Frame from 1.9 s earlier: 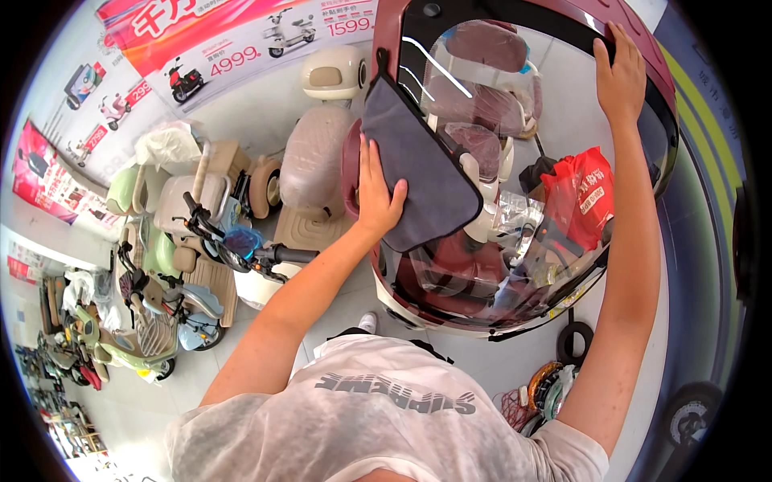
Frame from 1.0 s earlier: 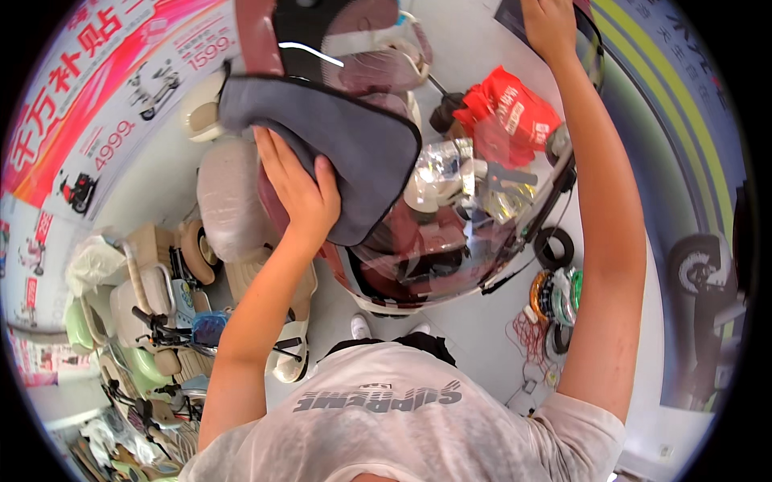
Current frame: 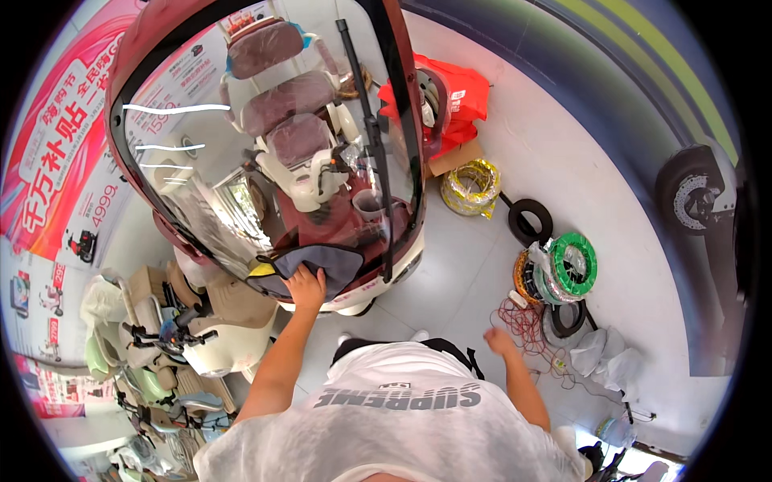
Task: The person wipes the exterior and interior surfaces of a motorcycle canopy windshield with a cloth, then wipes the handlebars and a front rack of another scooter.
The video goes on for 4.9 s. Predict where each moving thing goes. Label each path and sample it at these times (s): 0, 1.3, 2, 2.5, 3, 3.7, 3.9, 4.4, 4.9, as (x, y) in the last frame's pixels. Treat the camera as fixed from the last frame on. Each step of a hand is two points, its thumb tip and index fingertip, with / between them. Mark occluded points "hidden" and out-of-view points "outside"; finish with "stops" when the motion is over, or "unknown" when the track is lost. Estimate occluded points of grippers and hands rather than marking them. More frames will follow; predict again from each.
grey and yellow cleaning cloth: (308, 270) (263, 65) (360, 80) (368, 80) (303, 132) (295, 248) (318, 262) (329, 299) (321, 315)
left hand: (321, 270)/(295, 259) (271, 46)/(240, 21) (391, 74)/(371, 46) (394, 70)/(369, 32) (303, 121)/(260, 104) (320, 233)/(277, 236) (345, 254)/(305, 255) (326, 288)/(310, 298) (315, 300)/(308, 308)
right hand: (483, 334)/(486, 337) (482, 231)/(479, 239) (482, 203)/(483, 207) (497, 245)/(500, 247) (425, 179)/(411, 172) (268, 89)/(266, 28) (270, 89)/(268, 27) (271, 79)/(266, 21) (280, 83)/(273, 24)

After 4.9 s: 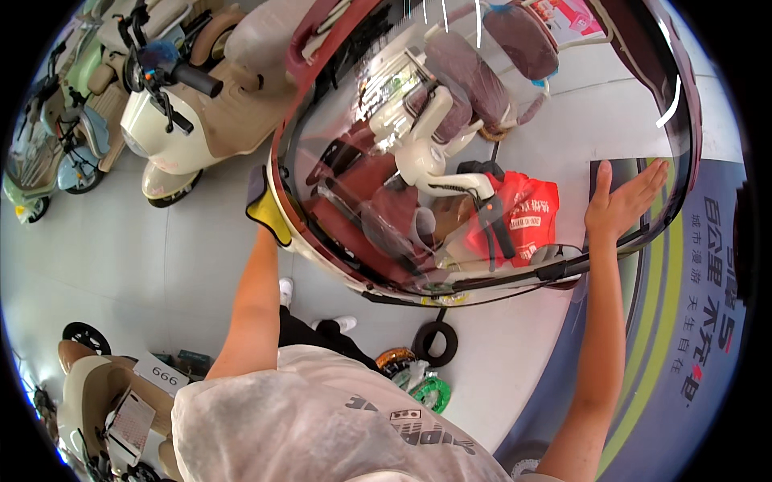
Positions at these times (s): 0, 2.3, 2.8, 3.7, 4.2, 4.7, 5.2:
grey and yellow cleaning cloth: (265, 207) (486, 269) (549, 243) (648, 145) (600, 118) (553, 137) (544, 139)
left hand: (279, 192)/(264, 187) (490, 235)/(506, 231) (497, 305)/(491, 300) (219, 335)/(224, 340) (247, 305)/(248, 305) (246, 369)/(246, 369) (259, 377)/(258, 376)
right hand: (600, 159)/(659, 159) (504, 295)/(508, 283) (552, 236)/(573, 223) (656, 127)/(689, 126) (610, 71)/(644, 52) (518, 96)/(580, 68) (529, 96)/(579, 73)

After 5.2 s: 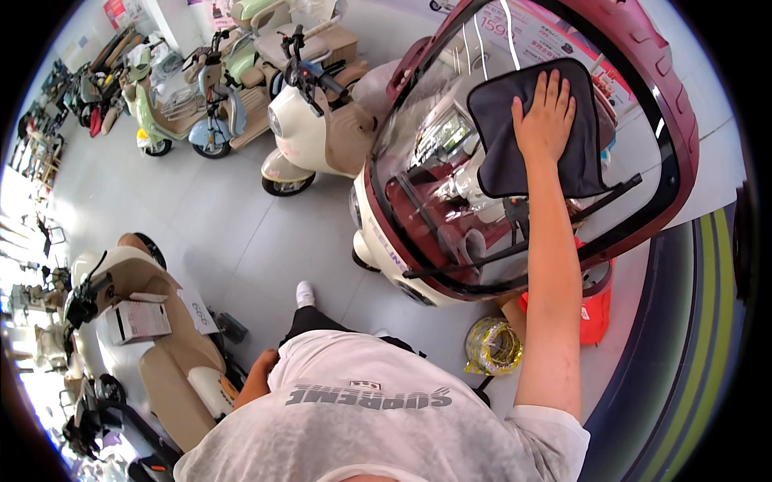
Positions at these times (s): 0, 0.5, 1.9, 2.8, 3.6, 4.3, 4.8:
grey and yellow cleaning cloth: (537, 130) (504, 147) (362, 110) (324, 139) (327, 80) (335, 111) (316, 112)
left hand: (283, 349)/(282, 352) (242, 248)/(239, 249) (335, 97)/(346, 86) (297, 99)/(309, 84) (312, 102)/(320, 86) (333, 91)/(332, 87) (292, 100)/(291, 102)
right hand: (518, 100)/(545, 75) (502, 114)/(520, 95) (374, 114)/(403, 96) (327, 117)/(341, 120) (345, 70)/(358, 69) (360, 105)/(377, 105) (328, 104)/(346, 104)

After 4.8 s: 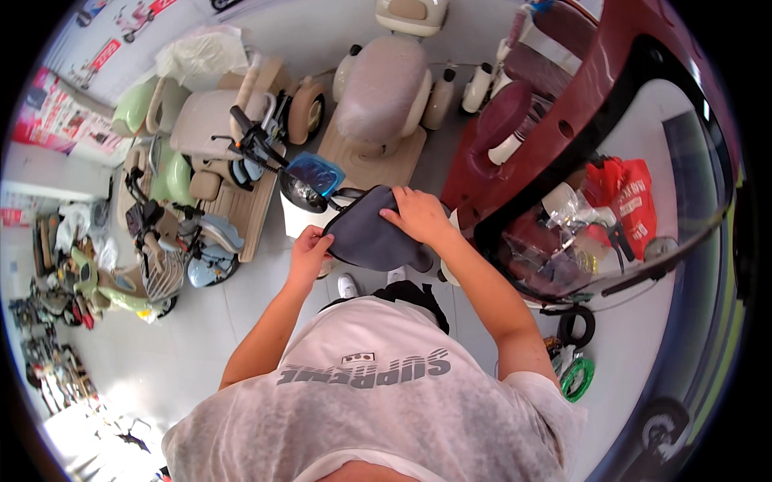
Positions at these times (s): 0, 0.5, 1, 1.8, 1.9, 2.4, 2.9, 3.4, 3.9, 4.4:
grey and yellow cleaning cloth: (376, 233) (394, 225) (379, 214) (322, 199) (320, 194) (335, 195) (322, 195) (319, 195) (265, 171) (276, 150)
left hand: (332, 237)/(330, 237) (365, 234)/(365, 236) (348, 227)/(351, 235) (279, 204)/(283, 208) (278, 201)/(281, 203) (238, 269)/(245, 270) (227, 335)/(230, 341) (288, 192)/(290, 188) (246, 173)/(246, 159) (243, 163)/(250, 160)
right hand: (383, 214)/(398, 196) (379, 193)/(390, 214) (367, 192)/(368, 178) (289, 183)/(287, 167) (287, 180)/(287, 156) (316, 201)/(304, 172) (318, 184)/(315, 157) (303, 179)/(307, 155) (274, 162)/(283, 136) (258, 149)/(267, 142)

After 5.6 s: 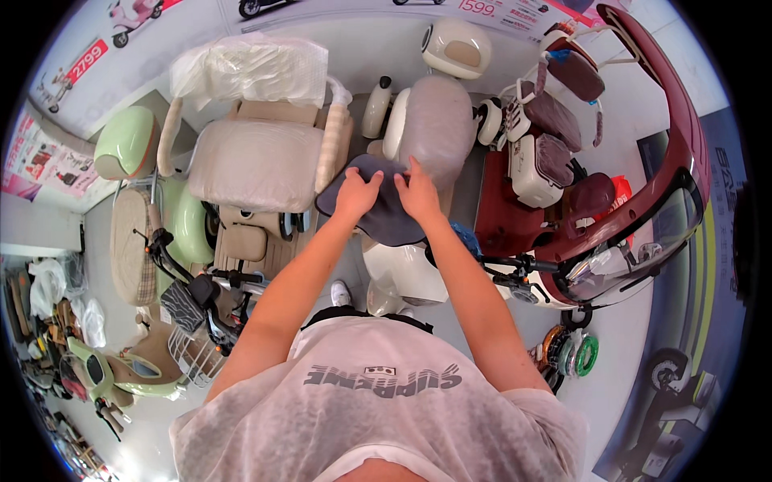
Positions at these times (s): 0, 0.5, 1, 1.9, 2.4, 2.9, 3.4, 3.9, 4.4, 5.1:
grey and yellow cleaning cloth: (380, 202) (382, 198) (377, 198) (367, 189) (373, 190) (383, 215) (428, 273) (429, 276) (438, 267) (410, 271)
left hand: (378, 173)/(352, 172) (384, 166)/(355, 162) (389, 167)/(373, 149) (395, 185)/(391, 173) (386, 201)/(379, 178) (391, 221)/(387, 207) (443, 274)/(442, 257) (442, 286)/(441, 269) (461, 274)/(451, 246) (440, 270)/(421, 254)
right hand: (399, 177)/(410, 163) (448, 263)/(459, 241) (439, 262)/(456, 237) (437, 262)/(454, 238) (437, 260)/(454, 235) (457, 278)/(462, 261) (442, 257)/(438, 266) (445, 273)/(443, 272) (470, 308)/(473, 304) (520, 268)/(523, 258)

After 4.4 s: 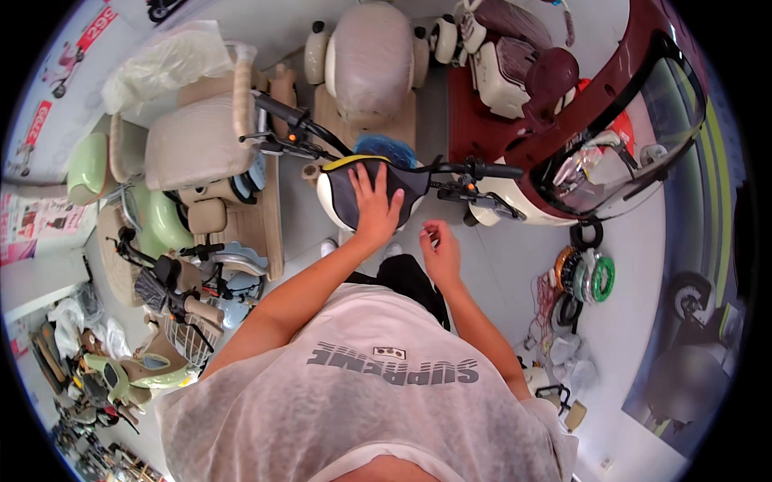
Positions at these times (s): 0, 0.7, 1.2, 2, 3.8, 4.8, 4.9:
grey and yellow cleaning cloth: (374, 190) (360, 204) (366, 218) (358, 221) (368, 236) (361, 230) (370, 228)
left hand: (402, 194)/(384, 165) (394, 197)/(368, 183) (382, 226)/(340, 219) (367, 220)/(338, 204) (338, 227)/(352, 213) (360, 209)/(359, 237) (373, 203)/(351, 222)
right hand: (422, 233)/(426, 227) (483, 179)/(485, 166) (483, 173)/(483, 158) (487, 170)/(487, 159) (488, 173)/(491, 165) (471, 183)/(473, 178) (473, 184)/(476, 179)

